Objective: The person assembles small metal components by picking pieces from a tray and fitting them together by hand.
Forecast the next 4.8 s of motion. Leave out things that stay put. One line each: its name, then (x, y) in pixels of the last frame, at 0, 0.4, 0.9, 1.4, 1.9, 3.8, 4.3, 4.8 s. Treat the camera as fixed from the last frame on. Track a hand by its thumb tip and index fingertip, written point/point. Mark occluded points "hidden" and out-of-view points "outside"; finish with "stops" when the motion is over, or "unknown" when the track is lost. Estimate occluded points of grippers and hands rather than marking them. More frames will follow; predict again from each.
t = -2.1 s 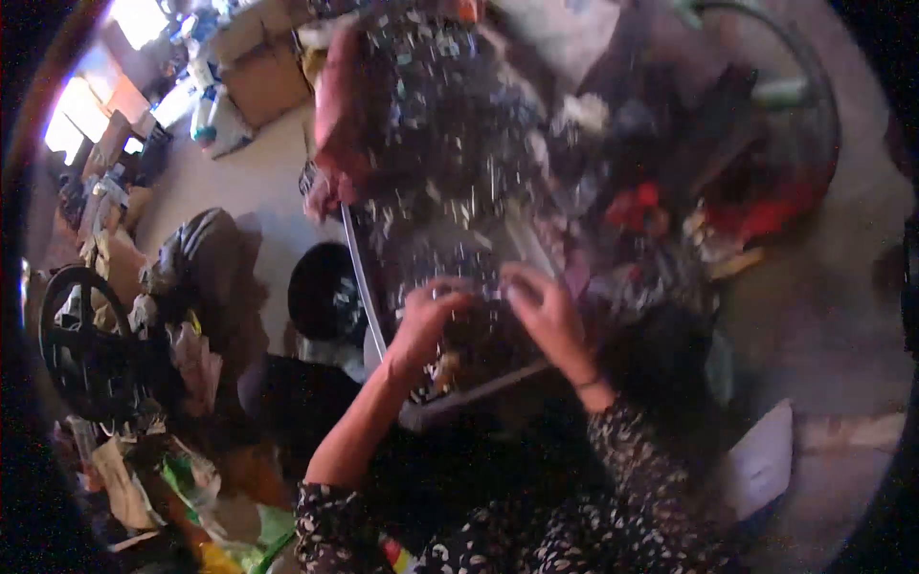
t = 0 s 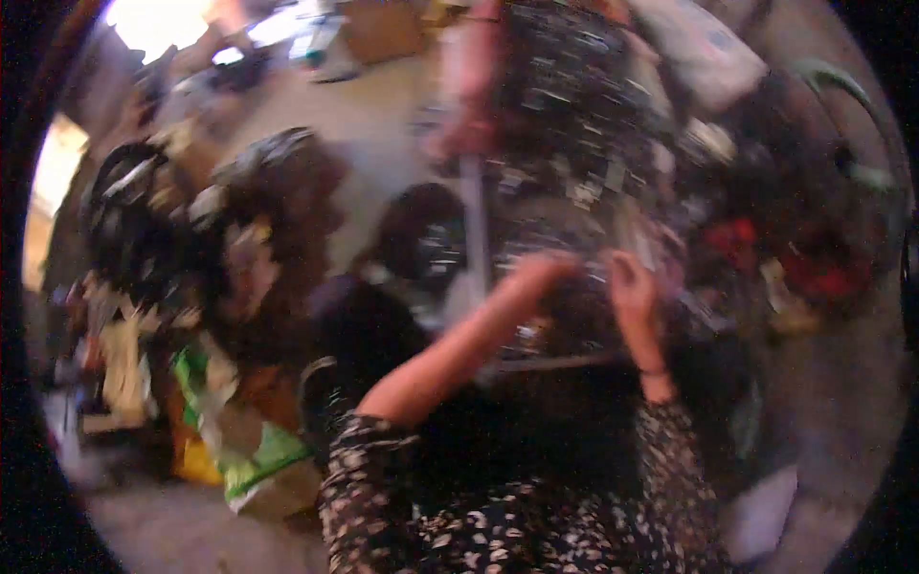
large handwheel with red cloth wrap: (830, 179) (830, 179) (830, 179) (830, 179) (830, 179) (851, 195) (833, 243) (833, 243)
small metal tube assembly: (592, 264) (619, 254) (631, 268) (659, 290) (682, 247) (664, 190) hidden hidden
handful of small metal tubes: hidden hidden hidden hidden hidden hidden (526, 232) (572, 278)
left hand: (565, 297)/(577, 271) (607, 262)/(606, 264) (615, 281)/(614, 275) (657, 297)/(651, 299) (681, 256)/(677, 260) (669, 191)/(668, 193) (518, 202)/(535, 203) (577, 249)/(599, 263)
right hand: (606, 261)/(604, 256) (631, 269)/(636, 246) (644, 266)/(638, 255) (676, 282)/(676, 276) (838, 310)/(851, 306) (874, 264)/(888, 263) (700, 268)/(703, 264) (627, 270)/(634, 258)

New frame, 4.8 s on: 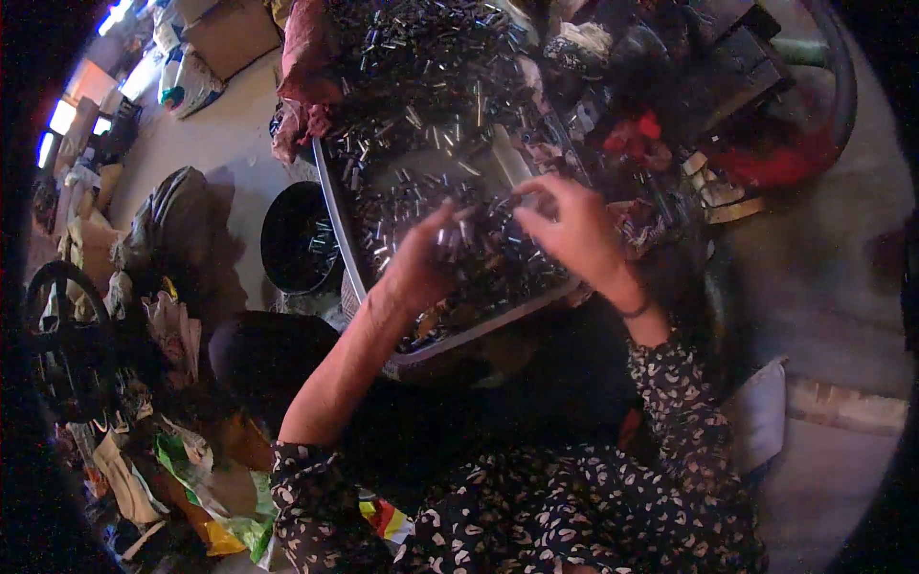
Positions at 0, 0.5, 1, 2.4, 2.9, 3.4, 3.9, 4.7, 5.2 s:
handful of small metal tubes: (459, 238) (397, 206) (389, 208) (465, 190) (462, 193) (465, 197) (464, 199) (321, 235) hidden
left hand: (455, 204)/(487, 210) (370, 177)/(404, 164) (357, 171)/(395, 163) (475, 203)/(469, 192) (474, 199)/(476, 194) (479, 199)/(488, 200) (484, 203)/(485, 201) (310, 202)/(315, 192) (347, 185)/(349, 185)
right hand: (522, 210)/(527, 193) (488, 168)/(492, 166) (504, 157)/(507, 149) (532, 188)/(531, 178) (518, 185)/(511, 182) (518, 185)/(516, 180) (521, 184)/(516, 182) (541, 175)/(527, 188) (532, 185)/(520, 196)

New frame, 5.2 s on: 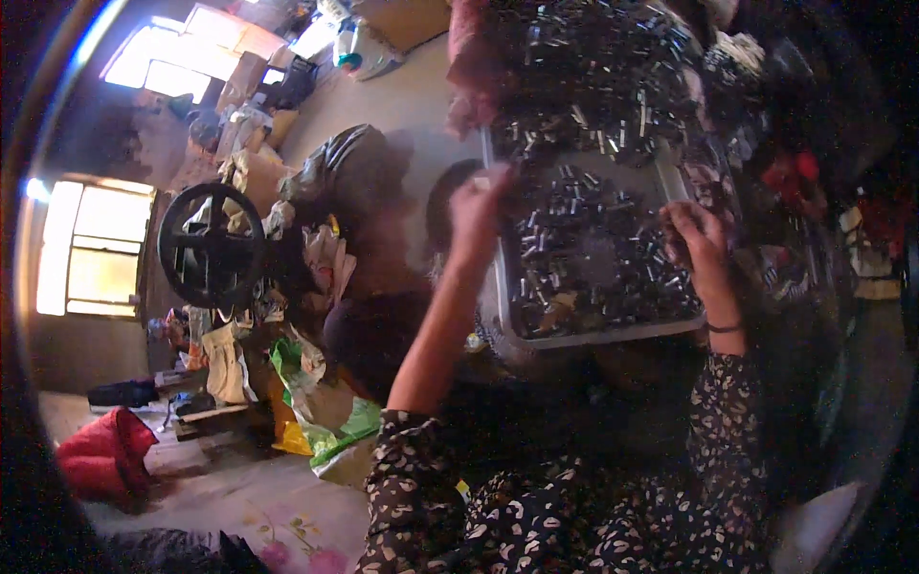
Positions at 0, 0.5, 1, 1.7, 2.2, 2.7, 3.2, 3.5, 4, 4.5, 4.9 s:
small metal tube assembly: hidden (661, 223) (655, 232) (708, 230) (704, 161) (699, 143) (729, 146) (728, 135) hidden hidden hidden
handful of small metal tubes: hidden hidden hidden hidden hidden hidden hidden hidden (564, 175) (573, 190) (541, 186)
left hand: (506, 174)/(510, 174) (661, 226)/(656, 224) (655, 244)/(653, 237) (705, 241)/(702, 231) (704, 168)/(699, 166) (704, 138)/(701, 143) (733, 139)/(728, 149) (732, 134)/(731, 137) (548, 147)/(567, 142) (566, 170)/(584, 175) (533, 168)/(548, 165)
right hand: (674, 206)/(663, 215) (679, 213)/(674, 213) (680, 230)/(672, 228) unknown

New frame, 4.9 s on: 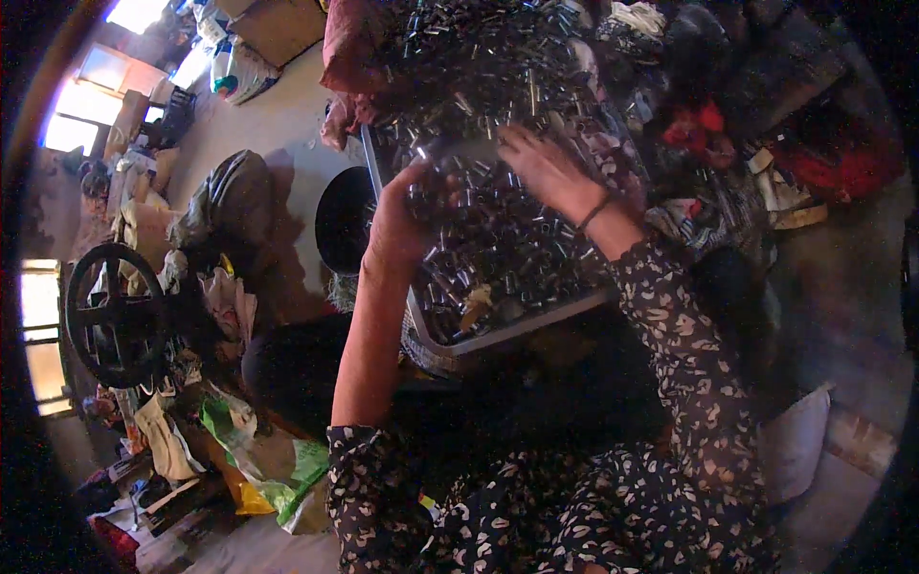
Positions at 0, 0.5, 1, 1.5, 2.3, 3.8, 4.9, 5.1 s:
handful of small metal tubes: (429, 182) (429, 179) (436, 174) (453, 171) hidden hidden hidden hidden
small metal tube assembly: hidden hidden hidden hidden hidden (540, 177) (596, 179) (593, 177)
left hand: (419, 165)/(434, 159) (416, 163)/(434, 159) (419, 151)/(441, 146) (466, 161)/(468, 153) (513, 170)/(507, 163) (528, 193)/(527, 182) (589, 182)/(597, 186) (591, 188)/(598, 184)
right hand: (530, 159)/(503, 148) (547, 145)/(541, 143) (551, 151)/(534, 142) (528, 157)/(521, 153) (572, 176)/(572, 160) (561, 168)/(557, 163) (645, 155)/(645, 154) (659, 151)/(658, 147)

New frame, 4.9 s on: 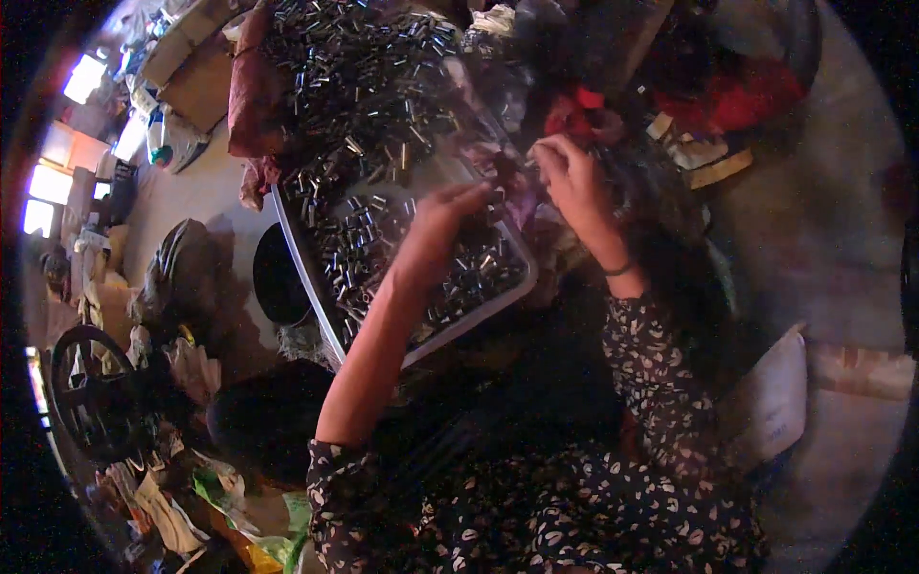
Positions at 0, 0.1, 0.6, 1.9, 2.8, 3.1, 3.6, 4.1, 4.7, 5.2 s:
small metal tube assembly: (488, 188) (483, 187) (476, 183) (484, 203) (478, 221) (474, 217) (470, 217) (466, 224) (460, 217) (480, 205)
left hand: (479, 193)/(491, 195) (482, 199)/(492, 193) (466, 194)/(484, 190) (474, 208)/(482, 204) (474, 238)/(473, 227) (470, 232)/(468, 219) (458, 232)/(459, 219) (456, 238)/(454, 225) (460, 228)/(460, 213) (479, 206)/(497, 198)
right hand: (535, 151)/(537, 150) (547, 143)/(548, 139) (547, 166)/(542, 151) (504, 209)/(497, 200) (494, 207)/(489, 214) (488, 205)/(484, 210) (490, 200)/(481, 212) (484, 208)/(481, 215) (538, 161)/(533, 173) (554, 147)/(554, 143)

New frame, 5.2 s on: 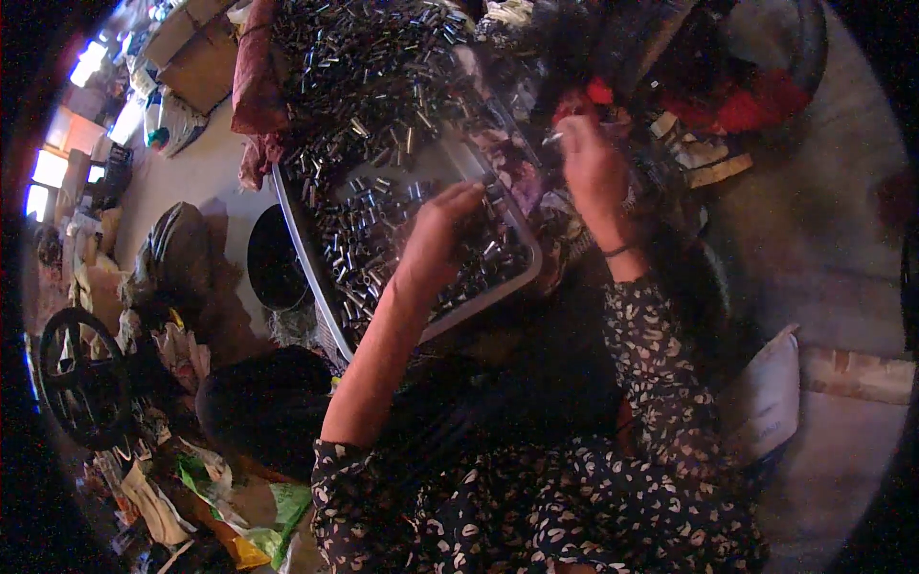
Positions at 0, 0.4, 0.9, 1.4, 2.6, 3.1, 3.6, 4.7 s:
large handwheel with red cloth wrap: (740, 29) (740, 29) (740, 29) (740, 29) hidden hidden outside (713, 8)
small metal tube assembly: (485, 189) (501, 165) (517, 174) (527, 177) (511, 110) (533, 97) (502, 92) hidden
left hand: (485, 190)/(501, 184) (496, 177)/(497, 177) (515, 187)/(514, 186) (527, 188)/(526, 186) (510, 110)/(507, 114) (534, 97)/(522, 101) (488, 96)/(491, 97) (373, 169)/(382, 157)
right hand: (558, 139)/(558, 136) (522, 149)/(517, 149) (533, 156)/(524, 165) (743, 121)/(756, 110) unknown

